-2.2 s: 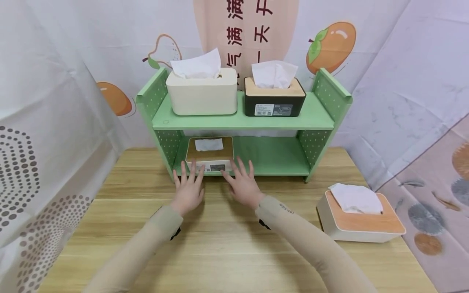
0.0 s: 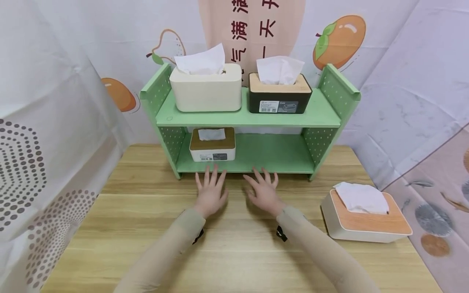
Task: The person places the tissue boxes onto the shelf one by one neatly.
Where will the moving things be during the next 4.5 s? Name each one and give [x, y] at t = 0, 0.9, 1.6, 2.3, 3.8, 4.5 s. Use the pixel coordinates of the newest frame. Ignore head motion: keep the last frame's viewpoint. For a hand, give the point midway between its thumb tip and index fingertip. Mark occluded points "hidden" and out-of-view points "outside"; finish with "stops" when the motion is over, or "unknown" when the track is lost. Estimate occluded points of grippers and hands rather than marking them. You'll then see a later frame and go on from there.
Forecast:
large white tissue box with orange wooden lid: [366, 214] [366, 214] [366, 214] [365, 215] [340, 210] [312, 204]
left hand: [224, 181] [256, 191] [283, 196] [294, 200] [313, 207] [300, 205]
right hand: [244, 184] [278, 188] [325, 182] [398, 196] [368, 195] [339, 191]

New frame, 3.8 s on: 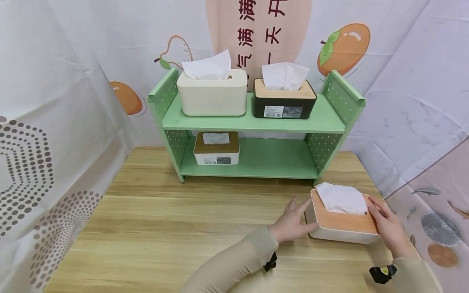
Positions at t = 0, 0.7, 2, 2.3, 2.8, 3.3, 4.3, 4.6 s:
large white tissue box with orange wooden lid: [344, 216] [316, 209] [295, 206] [294, 199] [287, 180] [284, 177] [282, 166] [282, 162]
left hand: [317, 212] [304, 210] [279, 211] [277, 205] [269, 186] [265, 181] [263, 172] [262, 167]
right hand: [373, 201] [344, 197] [312, 210] [311, 205] [303, 188] unknown

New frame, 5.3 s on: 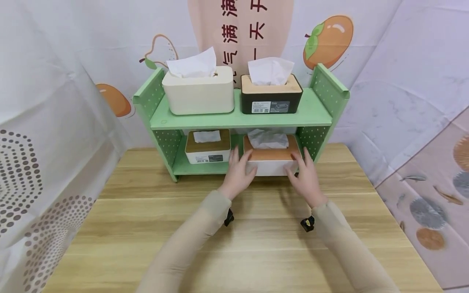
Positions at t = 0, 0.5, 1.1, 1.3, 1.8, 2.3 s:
large white tissue box with orange wooden lid: [271, 154] [272, 154] [271, 152] [271, 149] [271, 145] [271, 143]
left hand: [254, 159] [262, 184] [263, 181] [263, 176] [263, 170] [262, 164]
right hand: [288, 161] [282, 183] [280, 182] [279, 179] unknown

